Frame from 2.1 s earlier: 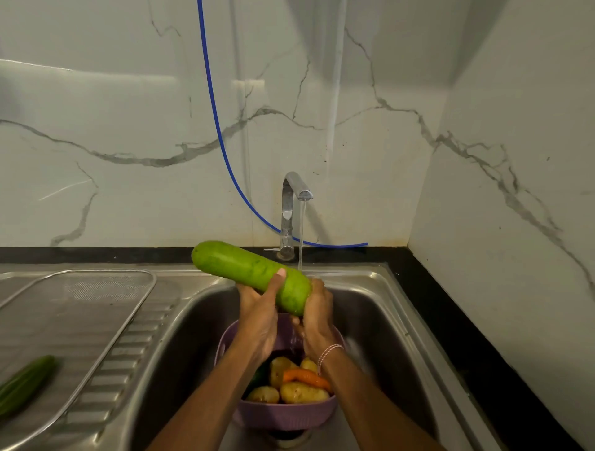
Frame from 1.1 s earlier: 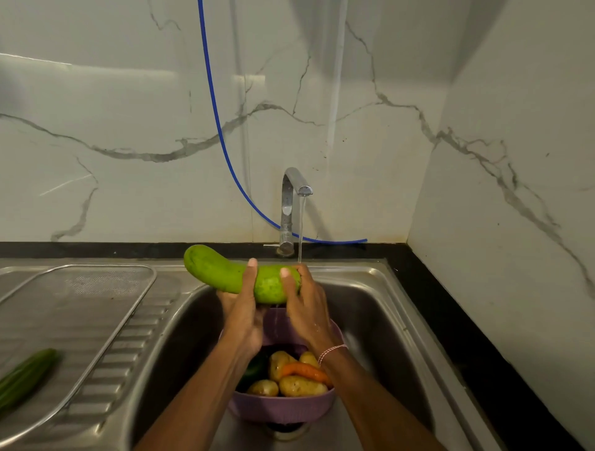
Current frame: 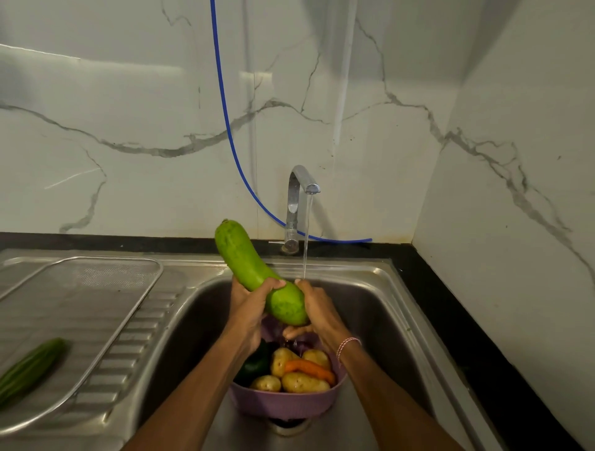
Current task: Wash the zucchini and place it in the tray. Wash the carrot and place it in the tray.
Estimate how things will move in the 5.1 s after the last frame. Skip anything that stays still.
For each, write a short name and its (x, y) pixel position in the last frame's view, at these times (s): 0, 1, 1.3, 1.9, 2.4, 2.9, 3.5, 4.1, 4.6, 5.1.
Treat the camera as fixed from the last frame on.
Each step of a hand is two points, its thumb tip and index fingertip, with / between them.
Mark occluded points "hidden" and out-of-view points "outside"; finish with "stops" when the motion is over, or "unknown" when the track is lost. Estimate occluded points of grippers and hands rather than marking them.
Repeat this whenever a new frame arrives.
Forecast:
large light green zucchini: (257, 273) (184, 270) (81, 263) (42, 307) (35, 307) stops
orange carrot: (311, 368) (311, 368) (311, 368) (311, 368) (311, 368) (311, 368) (299, 295) (296, 298) (305, 300) (300, 286)
left hand: (283, 282)/(263, 268) (137, 310)/(124, 248) (19, 339)/outside outside (128, 303)/(134, 285) (283, 348)/(276, 340) (299, 316)/(295, 292) (291, 292)/(294, 327) (309, 311)/(312, 311) (298, 301)/(303, 337)
right hand: (294, 279)/(288, 297) (205, 302)/(219, 249) (109, 279)/(106, 226) (67, 302)/(36, 280) (188, 274)/(177, 269) (291, 363)/(294, 360) (302, 287)/(298, 277) (294, 276)/(283, 282) (315, 267)/(300, 281) (301, 271)/(292, 272)

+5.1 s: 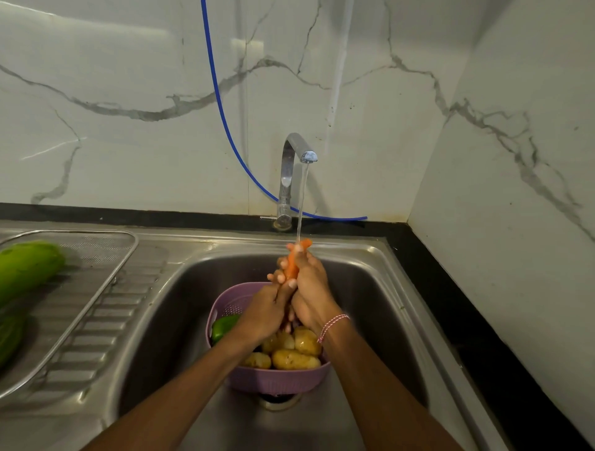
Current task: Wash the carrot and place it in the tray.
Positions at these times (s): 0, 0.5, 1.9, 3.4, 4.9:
orange carrot: (293, 263) (299, 259) (288, 272) (286, 272) (214, 301)
left hand: (290, 277)/(295, 314) (275, 277)/(282, 292) (289, 278)/(285, 285) (275, 275)/(277, 255) (213, 291)/(206, 288)
right hand: (293, 247)/(284, 248) (306, 245)/(292, 258) (284, 263)/(290, 268) (301, 255)/(291, 262) (242, 305)/(236, 304)

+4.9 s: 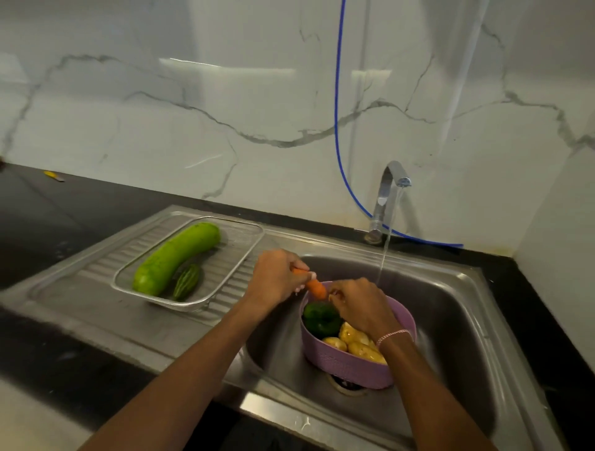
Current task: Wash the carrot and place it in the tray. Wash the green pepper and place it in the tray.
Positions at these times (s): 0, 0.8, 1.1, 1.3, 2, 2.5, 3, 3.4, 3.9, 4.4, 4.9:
orange carrot: (311, 284) (197, 263) (207, 271) (203, 273) (192, 282) stops
green bell pepper: (321, 318) (321, 318) (321, 318) (321, 318) (321, 318) (325, 318) (372, 286) (376, 288) (377, 293) (379, 290) (371, 288)
left hand: (312, 275)/(307, 272) (197, 258)/(179, 275) (195, 281)/(186, 276) (188, 276)/(188, 272) (342, 297)/(336, 296) (341, 321)/(331, 306) (365, 271)/(368, 270) (378, 295)/(374, 266) (382, 305)/(382, 267) (377, 297)/(380, 262) (376, 289)/(368, 265)
right hand: (331, 293)/(326, 292) (208, 257)/(204, 247) (210, 276)/(210, 269) (208, 269)/(209, 267) (384, 323)/(381, 331) (373, 316)/(369, 318) (384, 271)/(377, 264) (382, 279)/(381, 274) (391, 281)/(386, 282) (396, 280)/(393, 283) (384, 276)/(382, 272)

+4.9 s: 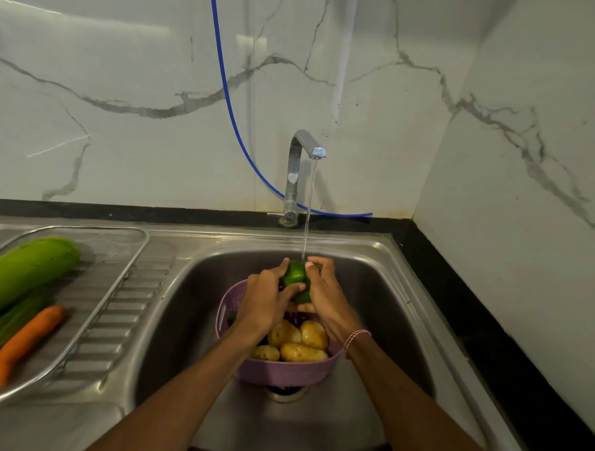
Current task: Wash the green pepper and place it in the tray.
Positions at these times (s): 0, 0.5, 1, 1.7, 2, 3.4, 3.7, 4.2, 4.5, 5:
green bell pepper: (297, 280) (304, 285) (299, 283) (293, 283) (305, 289) (304, 287) (285, 273) (298, 269) (295, 271) (294, 272)
left hand: (302, 280)/(289, 254) (299, 284)/(295, 256) (299, 288)/(297, 264) (298, 292)/(294, 265) (307, 301)/(307, 269) (306, 290)/(307, 274) (285, 275)/(296, 281) (294, 263)/(299, 262) (292, 259)/(295, 251) (297, 287)/(292, 249)
right hand: (308, 263)/(305, 258) (314, 265)/(310, 268) (310, 261)/(309, 263) (292, 265)/(284, 261) (308, 264)/(299, 266) (311, 256)/(300, 264) (290, 267)/(284, 251) (299, 254)/(303, 252) (298, 254)/(301, 251) (297, 259)/(293, 241)

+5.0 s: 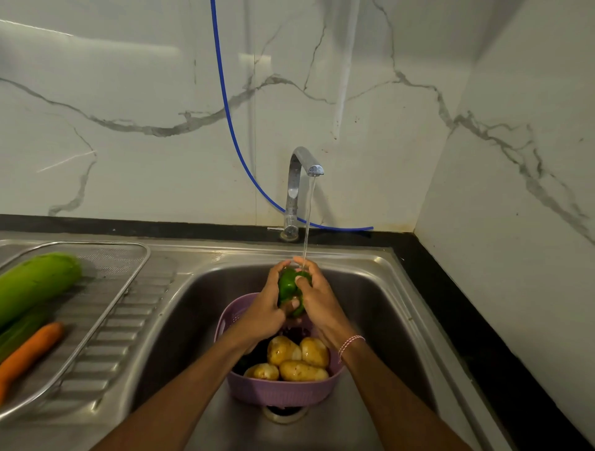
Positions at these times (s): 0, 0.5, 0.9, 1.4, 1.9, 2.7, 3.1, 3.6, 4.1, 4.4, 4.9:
green bell pepper: (293, 288) (294, 289) (293, 293) (309, 304) (292, 296) (286, 295) (289, 299) (281, 288) (301, 293) (293, 289) (299, 289)
left hand: (296, 303)/(292, 264) (308, 314)/(295, 267) (302, 303)/(293, 271) (309, 324)/(314, 275) (300, 305)/(296, 280) (288, 303)/(296, 296) (287, 307)/(287, 299) (285, 287)/(281, 264) (307, 308)/(300, 275) (297, 292)/(286, 270) (300, 299)/(291, 270)
right hand: (296, 274)/(293, 256) (301, 271)/(292, 266) (299, 275)/(292, 265) (316, 272)/(304, 273) (298, 270)/(286, 271) (287, 274)/(292, 262) (286, 296)/(287, 275) (292, 281)/(288, 274) (309, 267)/(300, 271) (302, 272)/(294, 266) (311, 267)/(304, 266)

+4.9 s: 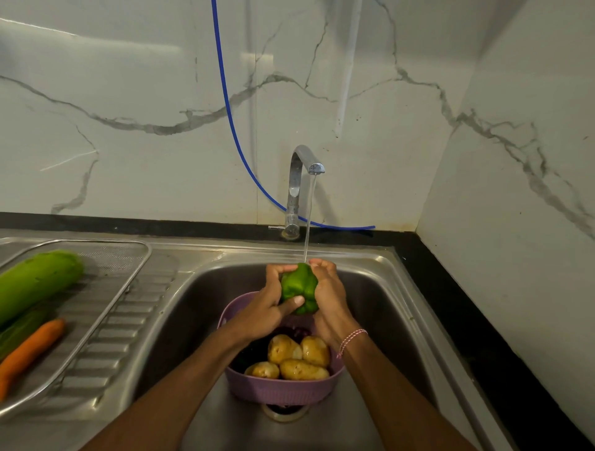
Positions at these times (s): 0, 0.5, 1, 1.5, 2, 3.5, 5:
green bell pepper: (299, 287) (284, 281) (298, 291) (297, 289) (296, 288) (297, 280) (285, 284)
left hand: (300, 297)/(292, 269) (278, 269)/(285, 276) (289, 275)/(297, 285) (286, 276)/(293, 281) (283, 274)/(289, 280) (281, 274)/(293, 271) (274, 275)/(275, 272)
right hand: (312, 266)/(304, 264) (279, 275)/(284, 260) (297, 273)/(297, 278) (291, 276)/(293, 274) (290, 283)/(289, 273) (292, 266)/(298, 256) (278, 281)/(283, 268)

